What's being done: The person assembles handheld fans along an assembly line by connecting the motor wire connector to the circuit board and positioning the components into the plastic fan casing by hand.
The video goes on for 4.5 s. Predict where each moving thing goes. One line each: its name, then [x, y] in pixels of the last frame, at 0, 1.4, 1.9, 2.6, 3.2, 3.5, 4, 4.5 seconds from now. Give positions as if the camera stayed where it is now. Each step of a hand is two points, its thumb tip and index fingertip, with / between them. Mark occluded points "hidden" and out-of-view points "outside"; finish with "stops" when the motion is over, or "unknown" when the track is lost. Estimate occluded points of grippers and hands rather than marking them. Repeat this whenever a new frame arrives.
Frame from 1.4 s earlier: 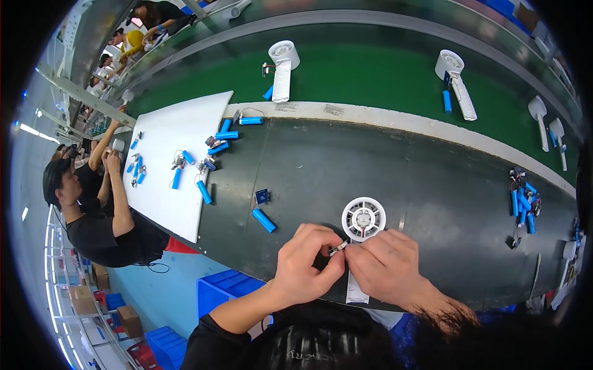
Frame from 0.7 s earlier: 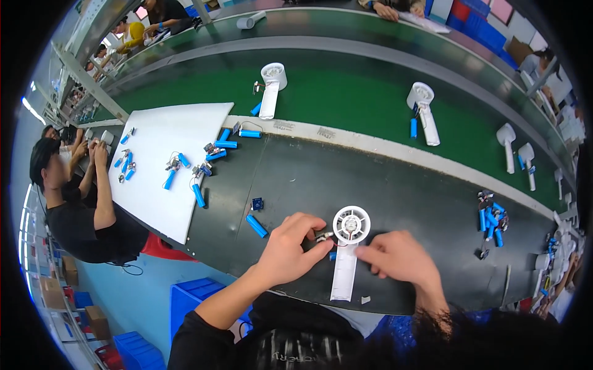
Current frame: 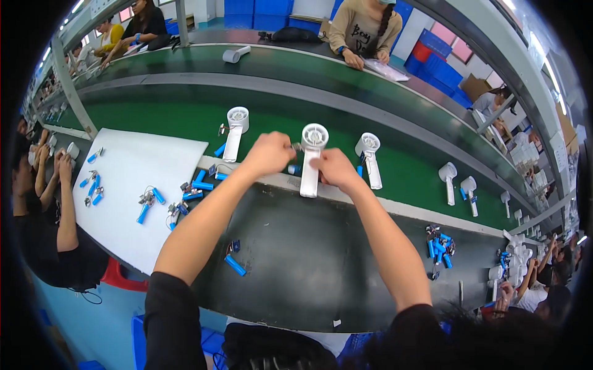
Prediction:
white handheld fan casing: [312, 155] [273, 129] stops
white handheld fan casing: [448, 179] [398, 227] [364, 261] [358, 260] [366, 258] [369, 257] stops
blue battery with circuit board: [295, 163] [265, 129] stops
blue battery with circuit board: [234, 259] [255, 281] [261, 279] [261, 279] [261, 279] [275, 276] [300, 271] [304, 266]
left hand: [293, 156]/[285, 156] [259, 292]/[262, 272] [219, 243]/[215, 230] [149, 249]/[132, 224] [258, 287]/[255, 264] [276, 287]/[281, 276] [303, 279]/[316, 271] [286, 259]/[291, 245]
right hand: [310, 164]/[313, 172] [388, 245]/[400, 232] [358, 282]/[371, 258] [356, 282]/[356, 269] [359, 271]/[357, 266] [355, 267]/[355, 261] [358, 272]/[359, 266] [363, 275]/[363, 270]

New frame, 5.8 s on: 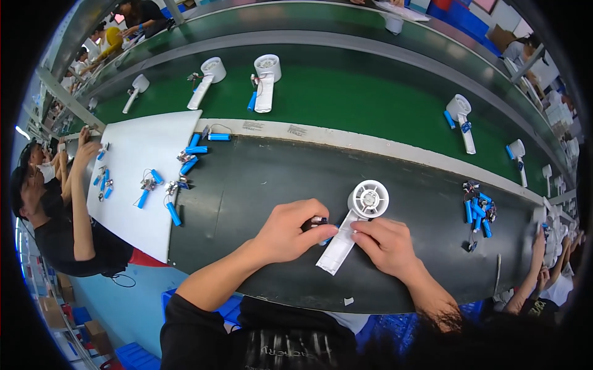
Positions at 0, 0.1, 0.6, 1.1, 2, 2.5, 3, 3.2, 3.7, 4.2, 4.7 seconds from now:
white handheld fan casing: [357, 219] [357, 220] [355, 222] [354, 223] [356, 223] [356, 223] [361, 224] [363, 224] [363, 229] [364, 238] [367, 240]
blue battery with circuit board: [321, 228] [323, 228] [320, 217] [319, 219] [313, 220] [326, 224] [336, 237] [339, 238] [346, 243] [354, 252] [357, 252]
left hand: [330, 233]/[325, 221] [330, 228]/[330, 213] [319, 227]/[323, 200] [316, 230]/[320, 209] [312, 230]/[315, 212] [324, 234]/[328, 216] [337, 248]/[338, 229] [342, 250]/[342, 232] [344, 249]/[348, 233] [346, 254]/[356, 240] [349, 256]/[358, 243]
right hand: [354, 237]/[354, 228] [357, 236]/[358, 228] [363, 230]/[356, 231] [372, 224]/[361, 226] [415, 242]/[405, 262] [376, 250]/[372, 234] [365, 244]/[361, 235] [364, 245]/[360, 236] [358, 244]/[362, 241] [362, 253]/[366, 250] [366, 255]/[364, 254]

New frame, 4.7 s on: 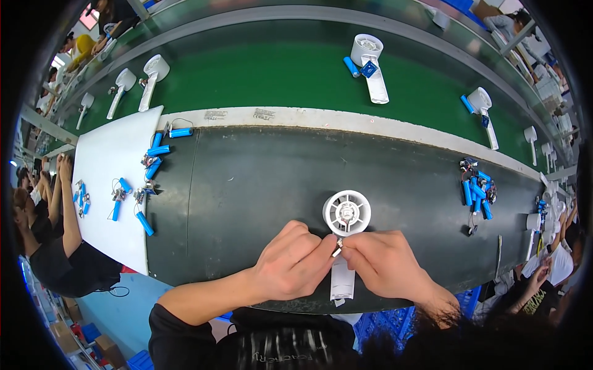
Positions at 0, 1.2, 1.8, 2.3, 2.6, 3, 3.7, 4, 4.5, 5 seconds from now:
blue battery with circuit board: [336, 249] [342, 250] [348, 248] [348, 252] [347, 255] [343, 256] [339, 256] [338, 256] [337, 254] [343, 258]
right hand: [346, 253]/[344, 252] [350, 253]/[352, 249] [352, 254]/[355, 253] [361, 254]/[359, 240] [364, 254]/[359, 245] [362, 255]/[360, 245] [355, 260]/[355, 249] [350, 259]/[348, 248] [347, 255]/[351, 249] [353, 258]/[356, 257]

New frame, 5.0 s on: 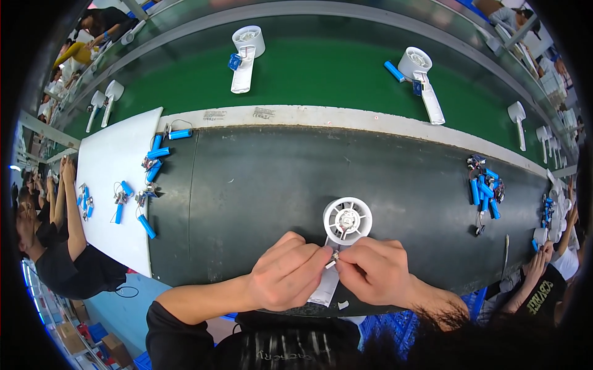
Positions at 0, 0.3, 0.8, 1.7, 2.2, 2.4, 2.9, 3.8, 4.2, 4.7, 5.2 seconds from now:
blue battery with circuit board: [331, 261] [336, 257] [330, 255] [327, 261] [332, 260] [332, 265] [334, 269] stops
left hand: [314, 263]/[327, 249] [316, 260]/[333, 243] [323, 261]/[328, 243] [318, 264]/[324, 249] [321, 259]/[325, 247] [322, 266]/[326, 254] [322, 269]/[328, 260] [318, 271]/[327, 264] [322, 268]/[331, 261] [322, 268]/[330, 259] [322, 272]/[333, 266]
right hand: [341, 261]/[344, 260] [343, 264]/[346, 259] [342, 260]/[344, 257] [336, 263]/[342, 259] [340, 264]/[343, 253] [343, 266]/[341, 253] [343, 272]/[338, 261] [344, 273]/[339, 267] [346, 273]/[342, 261] [347, 269]/[343, 259] [350, 278]/[348, 269]

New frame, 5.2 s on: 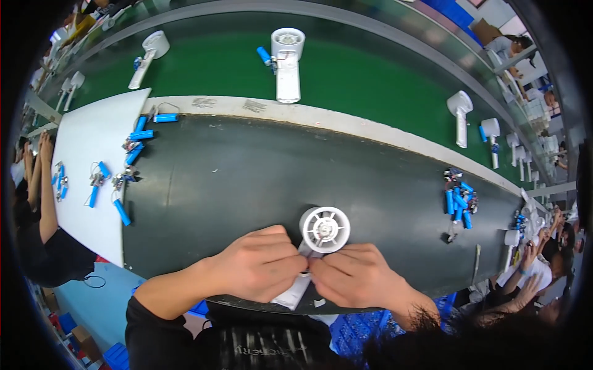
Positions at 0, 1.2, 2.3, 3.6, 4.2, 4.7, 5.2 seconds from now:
white handheld fan casing: [314, 250] [329, 245] [326, 245] [313, 251] [307, 252] [303, 253] [300, 247]
blue battery with circuit board: [305, 271] [321, 263] [317, 264] [306, 272] [299, 275] [293, 276] [289, 263]
left hand: [291, 269]/[302, 265] [302, 264]/[318, 256] [302, 264]/[315, 256] [291, 269]/[301, 264] [285, 269]/[296, 264] [280, 272]/[289, 268] [274, 259]/[283, 250]
right hand: [319, 277]/[317, 268] [328, 267]/[333, 261] [325, 268]/[330, 264] [320, 273]/[318, 273] [315, 276]/[309, 270] [306, 278]/[305, 275] [295, 270]/[298, 260]

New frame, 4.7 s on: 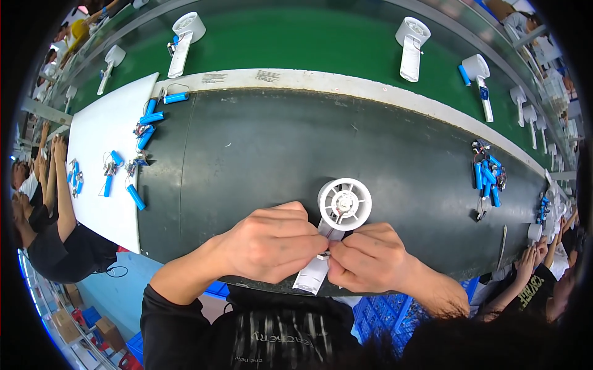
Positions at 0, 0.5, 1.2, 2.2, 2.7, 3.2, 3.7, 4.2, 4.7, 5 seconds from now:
white handheld fan casing: [334, 228] [332, 223] [325, 220] [320, 226] [317, 223] [317, 224] [317, 224] [314, 228] [311, 228] [307, 230]
blue battery with circuit board: [323, 253] [320, 241] [309, 229] [311, 238] [304, 234] [300, 239] [310, 237] [310, 240] [310, 243] [300, 244]
left hand: [310, 250]/[320, 245] [304, 237]/[314, 227] [301, 242]/[313, 214] [302, 248]/[310, 235] [301, 243]/[310, 216] [291, 245]/[302, 227] [292, 242]/[307, 226] [293, 248]/[307, 234] [285, 244]/[308, 227] [289, 248]/[307, 226]
right hand: [336, 255]/[336, 252] [326, 247]/[330, 237] [325, 234]/[328, 231] [320, 244]/[325, 242] [316, 241]/[319, 238] [318, 246]/[313, 242] [320, 245]/[316, 242] [316, 253]/[315, 253] [317, 247]/[319, 243] [314, 249]/[311, 235]

